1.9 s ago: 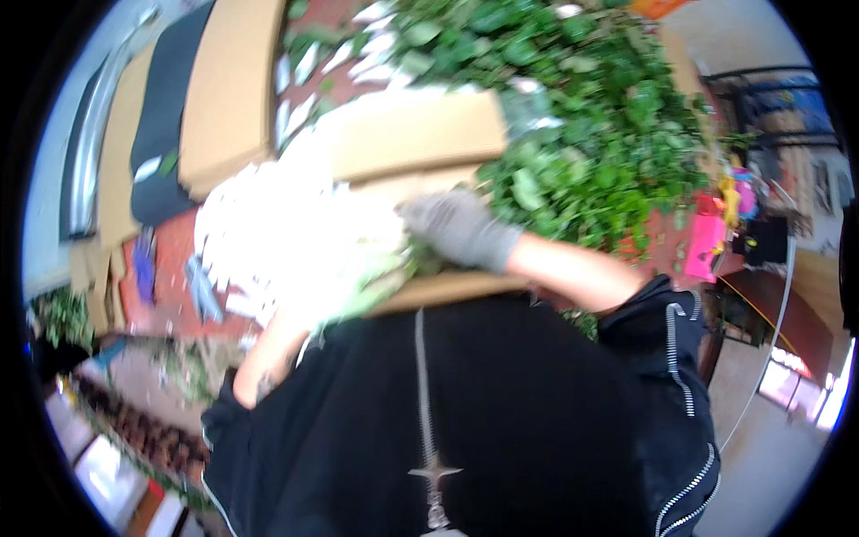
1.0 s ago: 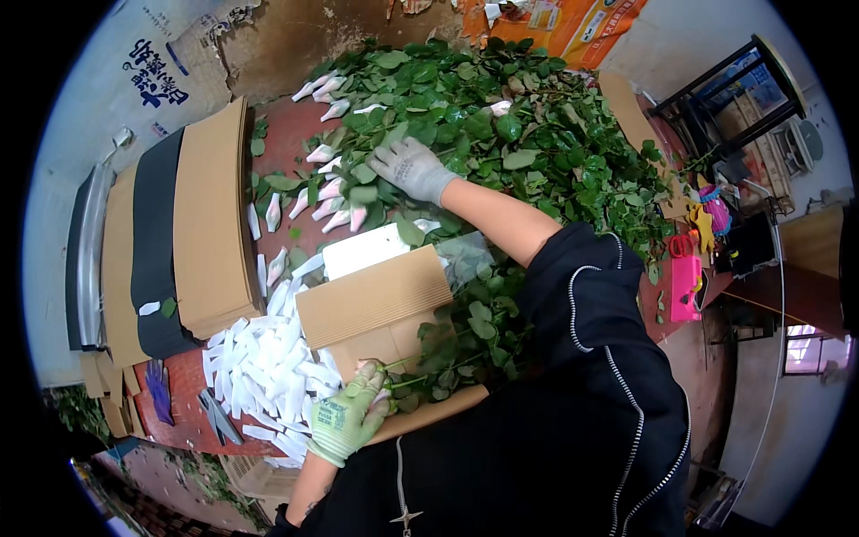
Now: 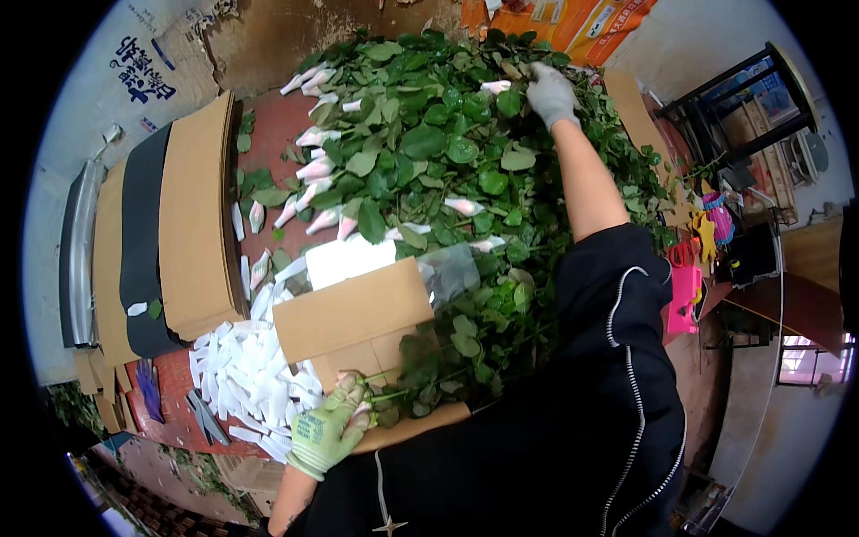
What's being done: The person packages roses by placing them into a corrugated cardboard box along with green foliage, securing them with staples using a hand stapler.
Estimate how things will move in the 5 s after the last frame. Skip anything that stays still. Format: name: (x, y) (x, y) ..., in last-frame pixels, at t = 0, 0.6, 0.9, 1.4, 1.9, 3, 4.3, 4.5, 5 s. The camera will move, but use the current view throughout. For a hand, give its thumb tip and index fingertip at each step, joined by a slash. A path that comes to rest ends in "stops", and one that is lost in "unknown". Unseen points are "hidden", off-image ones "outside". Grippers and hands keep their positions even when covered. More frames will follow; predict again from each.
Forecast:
pink rose with leafy stem: (499, 87) (636, 64) hidden (367, 355) (357, 345) (352, 349) hidden hidden hidden
pink rose with leafy stem: hidden hidden hidden hidden hidden hidden (482, 92) (747, 88) (456, 80)
left hand: (364, 417)/(359, 387) (357, 416)/(352, 382) (363, 409)/(360, 376) (380, 401)/(370, 380) (373, 403)/(374, 392) (366, 419)/(360, 389) (354, 404)/(346, 364) stops
right hand: (532, 81)/(529, 69) (649, 89)/(649, 85) unknown

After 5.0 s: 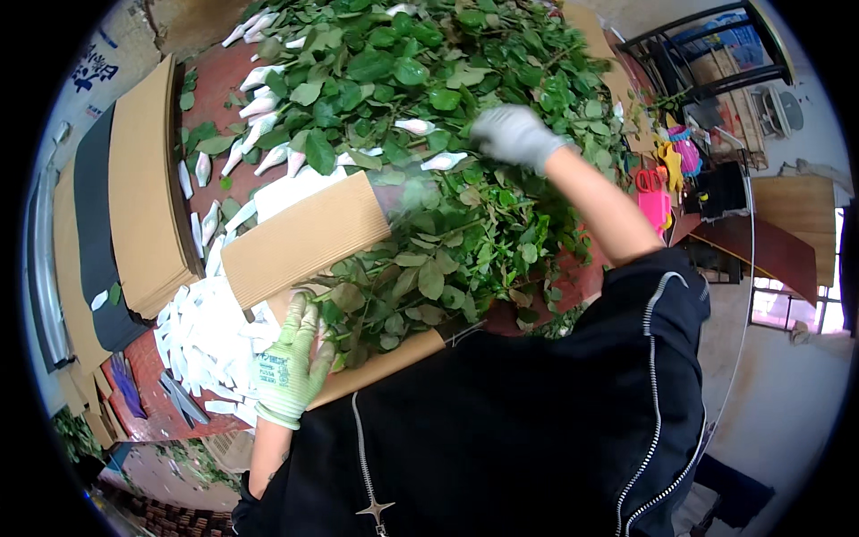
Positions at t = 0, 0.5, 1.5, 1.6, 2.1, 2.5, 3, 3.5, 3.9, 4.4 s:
pink rose with leafy stem: (444, 161) (470, 111) (292, 340) (290, 339) (296, 319) (295, 313) (288, 310) (285, 304) (291, 296) (291, 289)
left hand: (324, 348)/(309, 305) (315, 346)/(298, 304) (341, 356)/(334, 346) (341, 356)/(334, 345) (339, 352)/(329, 331) (339, 352)/(329, 346) (339, 350)/(332, 342) (293, 317)/(287, 294) (289, 308)/(290, 297) (222, 351)/(205, 332)
right hand: (484, 143)/(478, 138) (524, 114)/(515, 112) (378, 285)/(358, 278) (377, 286)/(357, 280) (343, 284)/(332, 268) (334, 284)/(323, 272) (335, 285)/(330, 279) (333, 286)/(323, 283) (336, 283)/(325, 278) (330, 282)/(312, 276)

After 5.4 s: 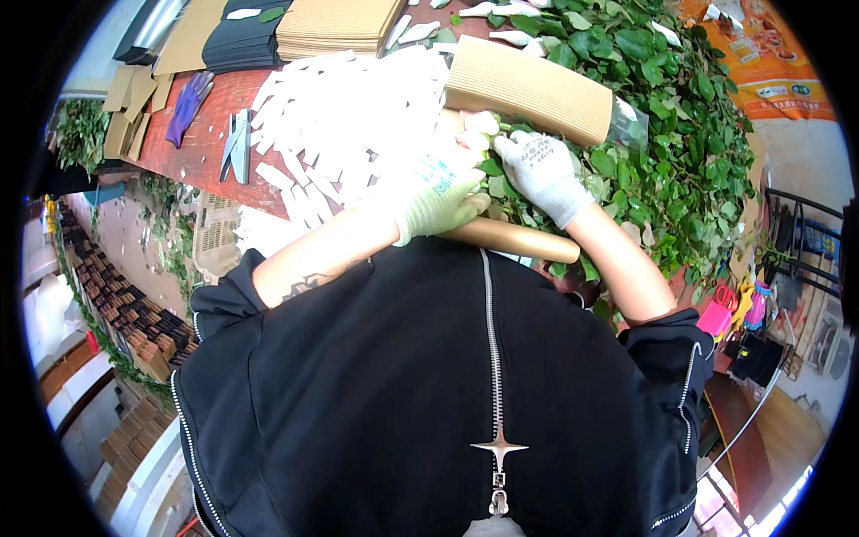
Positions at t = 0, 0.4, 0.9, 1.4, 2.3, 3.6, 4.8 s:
red-handled scissors: (725, 293) hidden hidden hidden hidden (730, 297) (728, 367)
pink rose with leafy stem: (481, 126) (484, 126) (502, 129) (493, 129) (524, 142) hidden hidden
left hand: (478, 198)/(466, 185) (498, 196)/(486, 161) (499, 193)/(489, 174) (497, 198)/(484, 174) (375, 154)/(399, 131) (430, 170)/(463, 140) (418, 174)/(447, 144)
right hand: (508, 156)/(505, 151) (516, 150)/(509, 135) (524, 140)/(526, 131) (521, 139)/(515, 127) (549, 169)/(539, 142) (714, 303)/(717, 302) (719, 369)/(718, 360)

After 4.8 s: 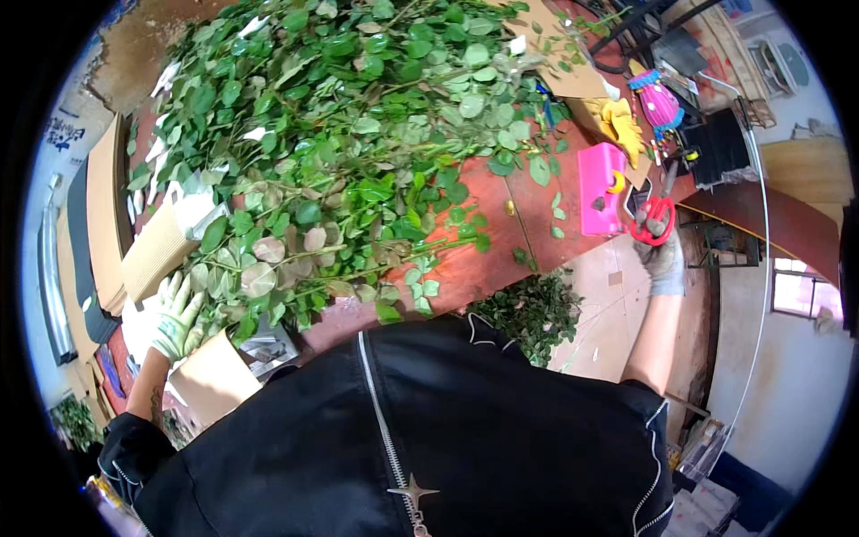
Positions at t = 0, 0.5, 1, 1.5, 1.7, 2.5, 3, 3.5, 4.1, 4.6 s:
red-handled scissors: (658, 212) (513, 233) (484, 205) (478, 204) (518, 193) (512, 175) (561, 145) (571, 148) (555, 153) (533, 160)
left hand: (199, 328)/(196, 296) (200, 323)/(195, 293) (197, 324)/(195, 294) (196, 323)/(193, 295) (193, 324)/(192, 294) (201, 320)/(196, 292) (202, 319)/(199, 289) (200, 310)/(202, 278) (200, 367)/(191, 349) (190, 371)/(178, 352)
right hand: (653, 222)/(647, 210) (539, 233)/(499, 228) (472, 192)/(473, 217) (466, 217)/(479, 226) (504, 193)/(509, 204) (510, 186)/(500, 170) (554, 129)/(556, 139) (564, 141)/(574, 146) (364, 250)/(343, 224) (219, 333)/(233, 322)

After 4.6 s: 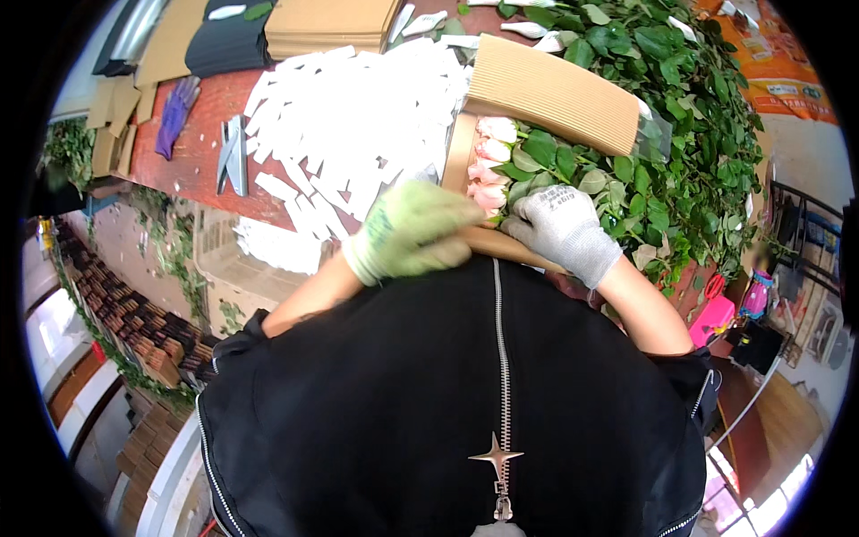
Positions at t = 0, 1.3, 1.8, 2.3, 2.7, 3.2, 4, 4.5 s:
corrugated cardboard wrapper: (544, 107) (544, 107) (544, 107) (512, 223) (519, 174) stops
gray hand stapler: (232, 154) (232, 154) (232, 154) (232, 154) (232, 154) (232, 154) (214, 132) (393, 88)
left hand: (464, 245)/(476, 213) (482, 254)/(480, 224) (424, 274)/(434, 246) (446, 227)/(434, 267) (481, 144)/(459, 151) (426, 134)/(414, 127) (235, 142)/(207, 112) (394, 92)/(369, 48)
right hand: (510, 225)/(526, 224) (503, 209)/(519, 206) (664, 186)/(671, 158) (567, 261)/(569, 241) (583, 158)/(578, 124) (506, 196)/(493, 143) (495, 202)/(486, 151) (492, 199)/(481, 148)

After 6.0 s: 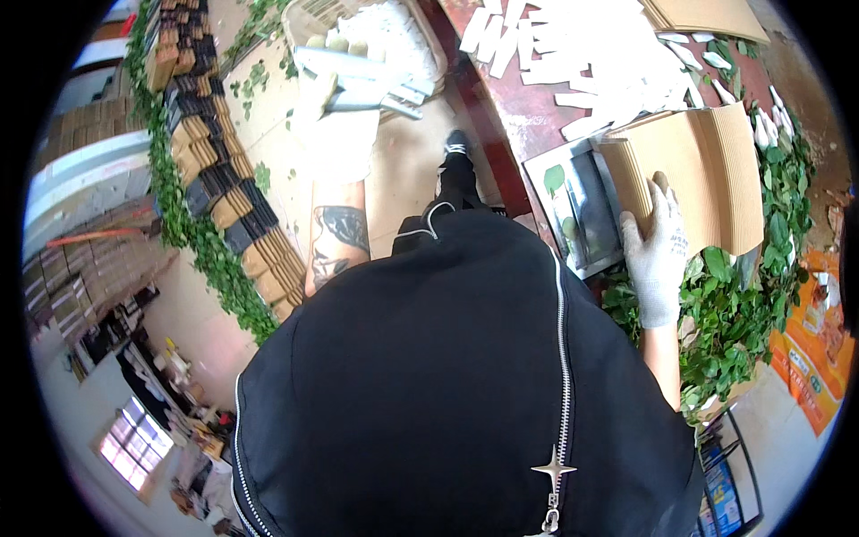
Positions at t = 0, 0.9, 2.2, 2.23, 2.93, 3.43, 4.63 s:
corrugated cardboard wrapper: (678, 181) (677, 171) (668, 240) (661, 246) (671, 181) stops
gray hand stapler: (362, 83) hidden outside stops
small cardboard piece: hidden hidden hidden hidden (695, 203) (652, 177) (650, 157)
left hand: (325, 75)/(313, 44) outside outside outside (613, 170)/(621, 160) (603, 203)/(643, 183) (596, 192)/(642, 181)
right hand: (631, 215)/(649, 179) (616, 220)/(630, 188) (601, 259)/(612, 238) (602, 259)/(615, 237) (709, 216)/(689, 212) (659, 187)/(650, 209) (787, 276)/(792, 273)

